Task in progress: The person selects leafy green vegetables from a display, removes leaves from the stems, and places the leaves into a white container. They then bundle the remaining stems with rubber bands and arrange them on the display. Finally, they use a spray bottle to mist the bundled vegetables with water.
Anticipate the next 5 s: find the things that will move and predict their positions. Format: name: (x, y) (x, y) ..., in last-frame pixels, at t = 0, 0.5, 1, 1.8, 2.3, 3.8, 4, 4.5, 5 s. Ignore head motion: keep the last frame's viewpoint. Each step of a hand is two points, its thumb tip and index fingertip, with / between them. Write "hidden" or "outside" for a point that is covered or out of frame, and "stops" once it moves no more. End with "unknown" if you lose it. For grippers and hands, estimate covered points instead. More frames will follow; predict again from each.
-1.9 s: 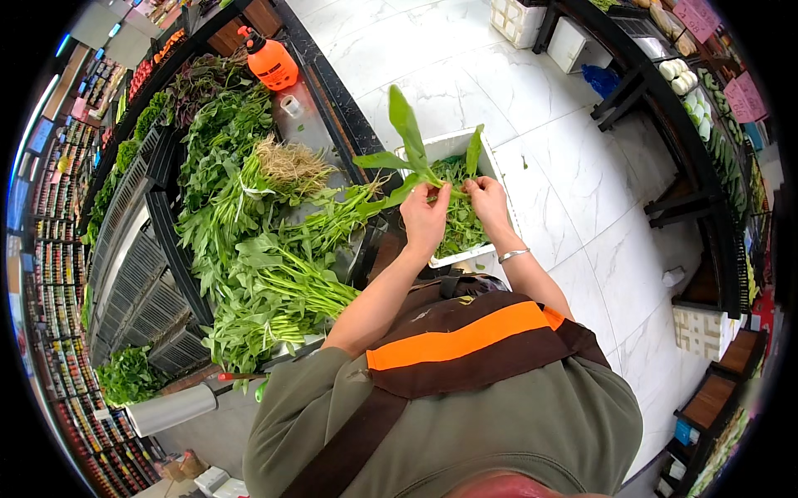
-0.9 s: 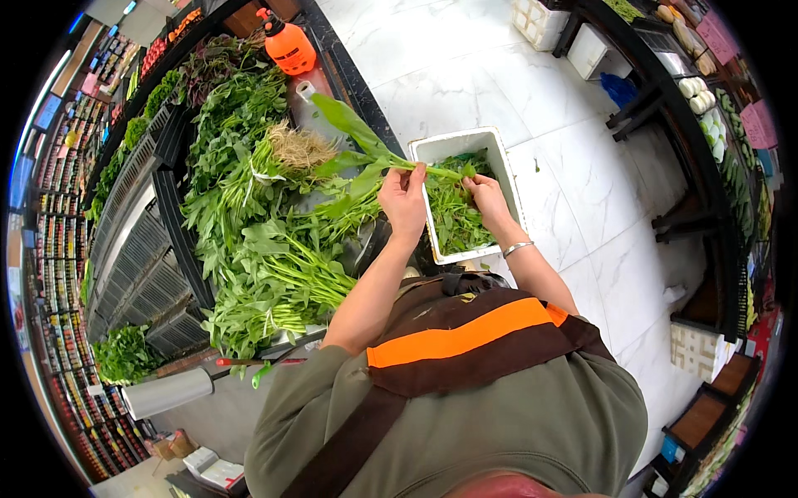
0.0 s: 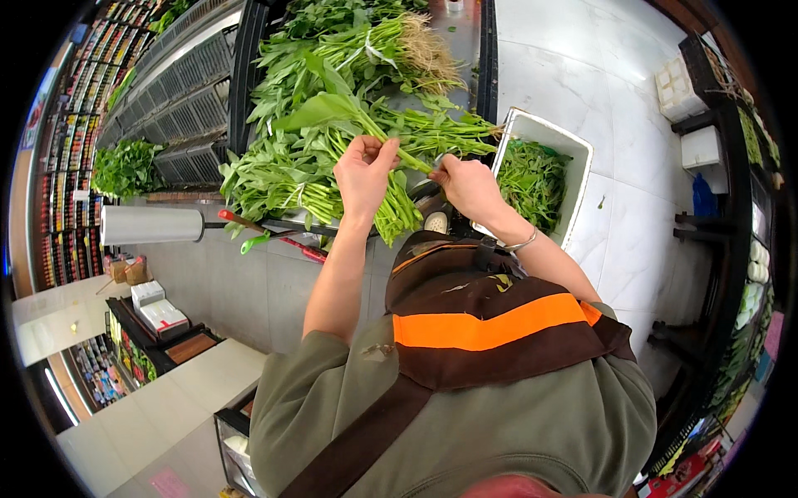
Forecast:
leafy water spinach stem: (362, 122) (360, 165) hidden hidden hidden hidden hidden hidden hidden
forked sprig of water spinach: (439, 128) (439, 128) (439, 128) (433, 131) (439, 56) (608, 162) (599, 161) (605, 168) (625, 171)
left hand: (392, 141)/(387, 147) (368, 180)/(363, 180) (373, 189)/(363, 197) (404, 184)/(396, 184) (412, 184)/(404, 168) (579, 166)/(576, 162) (580, 166)/(581, 161) (586, 164)/(590, 157) (586, 149)/(586, 153)
right hand: (432, 176)/(446, 174) (526, 195)/(535, 199) (500, 136)/(505, 138) (470, 133)/(468, 124) (530, 89)/(523, 73) (598, 205)/(601, 202) (592, 204)/(594, 201) (584, 211)/(592, 198) (587, 216)/(598, 202)

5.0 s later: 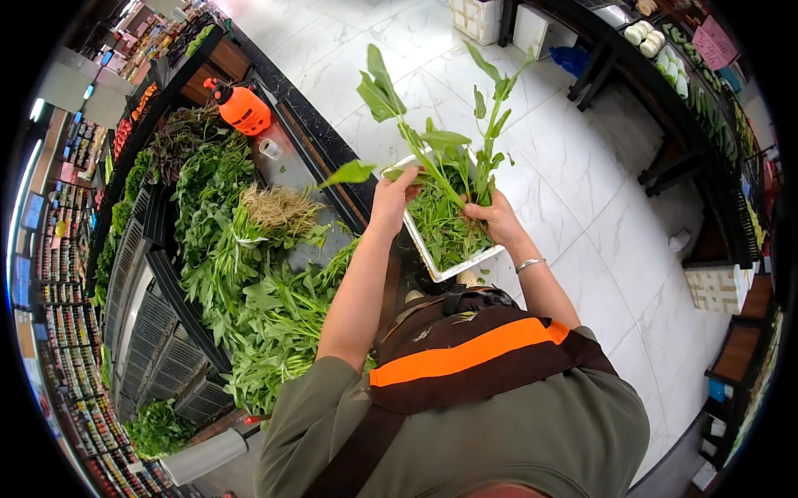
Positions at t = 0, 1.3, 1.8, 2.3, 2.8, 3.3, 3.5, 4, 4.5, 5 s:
forked sprig of water spinach: (451, 149) (472, 129) (469, 131) (490, 136) (493, 135) (484, 137) (477, 142) (466, 145) (470, 165) (436, 152)
left hand: (413, 169)/(420, 170) (460, 161)/(450, 159) (466, 174)/(463, 174) (451, 158)/(452, 169) (461, 170)/(464, 175) (460, 141)/(464, 143) (460, 146)/(461, 140) (447, 153)/(449, 141) (436, 170)/(439, 162) (420, 157)/(421, 148)
right hand: (465, 208)/(467, 186) (470, 197)/(491, 188) (472, 188)/(484, 178) (487, 178)/(492, 172) (481, 179)/(482, 172) (479, 183)/(481, 172) (477, 195)/(475, 179) (475, 189)/(473, 177) (466, 178)/(463, 179) (460, 184)/(456, 179)

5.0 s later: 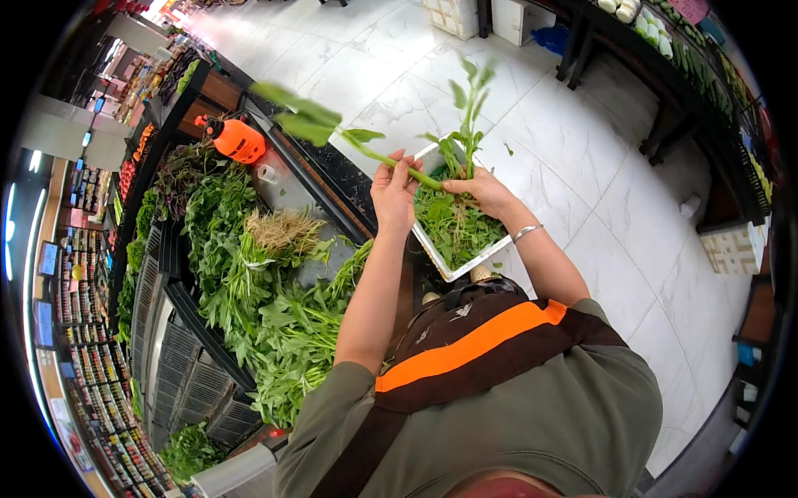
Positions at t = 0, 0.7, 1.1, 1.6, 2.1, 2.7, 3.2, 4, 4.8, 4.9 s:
forked sprig of water spinach: (418, 156) (401, 169) (401, 165) (416, 138) (403, 121) (372, 130) (353, 159) (313, 181) (305, 208) (305, 204)
left hand: (401, 163)/(402, 154) (400, 176)/(400, 168) (397, 178)/(396, 169) (403, 160)/(394, 156) (424, 138)/(410, 143) (394, 139)/(383, 133) (372, 158)/(362, 158) (352, 184)/(343, 182) (337, 204)/(332, 199) (333, 204)/(328, 197)
right hand: (445, 183)/(443, 179) (435, 185)/(433, 185) (442, 186)/(440, 186) (467, 185)/(472, 178) (467, 180)/(465, 168) (441, 179)/(445, 165) (440, 163)/(437, 160) (390, 191)/(397, 169) (421, 181)/(422, 178) (430, 177)/(434, 172)

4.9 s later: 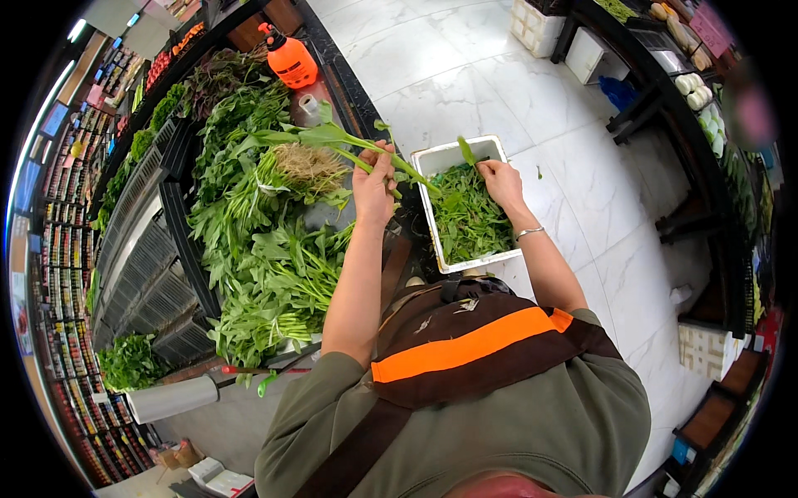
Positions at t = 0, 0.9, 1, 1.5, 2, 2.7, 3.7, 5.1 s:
forked sprig of water spinach: (355, 142) (367, 139) (365, 139) (393, 127) (374, 135) (414, 130) (357, 151) (301, 285)
left hand: (385, 153)/(381, 144) (413, 160)/(410, 151) (405, 156)/(403, 146) (427, 159)/(427, 151) (412, 158)/(411, 152) (436, 189)/(432, 183) (395, 166)/(391, 170) (326, 288)/(321, 299)
right hand: (478, 167)/(481, 163) (464, 165)/(458, 165) (474, 168)/(466, 169) (450, 155)/(444, 149) (479, 181)/(475, 185) (442, 163)/(438, 162) (434, 189)/(429, 189) (363, 267)/(369, 262)

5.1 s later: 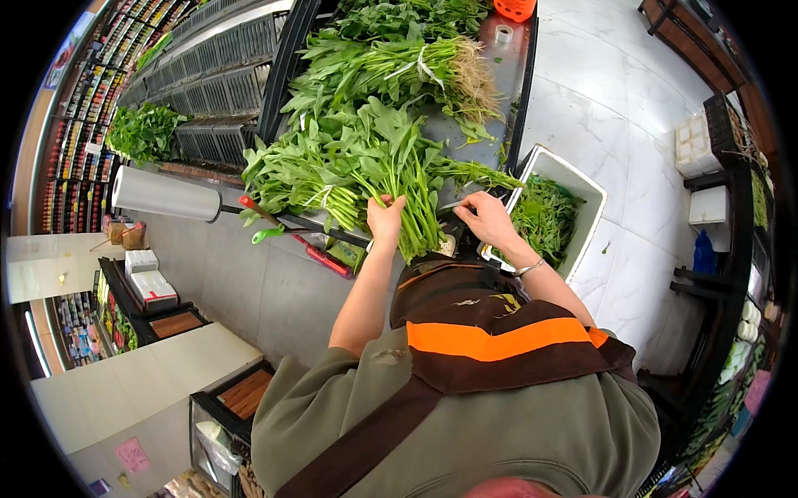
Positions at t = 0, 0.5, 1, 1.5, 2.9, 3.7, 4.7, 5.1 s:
bunch of water spinach stalks: (474, 173) (474, 173) (474, 173) (474, 173) (473, 158) (611, 180) (622, 214) (616, 207)
left hand: (402, 195)/(387, 199) (391, 203)/(392, 194) (416, 213)/(395, 206) (417, 212)/(400, 211) (441, 211)/(432, 199) (467, 203)/(467, 188) (609, 229)/(611, 225) (601, 226)/(606, 219)
right hand: (458, 209)/(464, 209) (469, 188)/(475, 190) (410, 164)/(415, 160) (415, 158)/(420, 159) (519, 167)/(517, 156) (612, 243)/(606, 249) (598, 274)/(590, 268) (594, 263)/(589, 256)

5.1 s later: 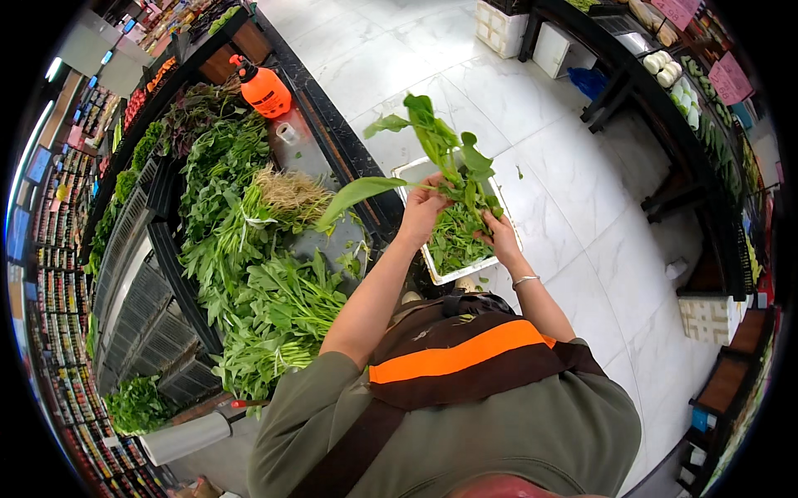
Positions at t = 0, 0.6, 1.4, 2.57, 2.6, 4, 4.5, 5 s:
bunch of water spinach stalks: (451, 162) (453, 156) (473, 149) (473, 143) (472, 142) (460, 140) (452, 146) (474, 145)
left hand: (448, 191)/(446, 183) (447, 188)/(448, 183) (463, 211)/(454, 202) (465, 180)/(465, 176) (464, 180)/(463, 177) (454, 139)/(444, 135) (457, 161)/(449, 156) (457, 150)/(456, 147)
right hand: (487, 211)/(481, 211) (475, 222)/(473, 224) (491, 202)/(489, 205) (485, 204)/(484, 203) (484, 204)/(483, 204) (481, 206)/(486, 202) (470, 211)/(470, 212) (486, 213)/(483, 213)

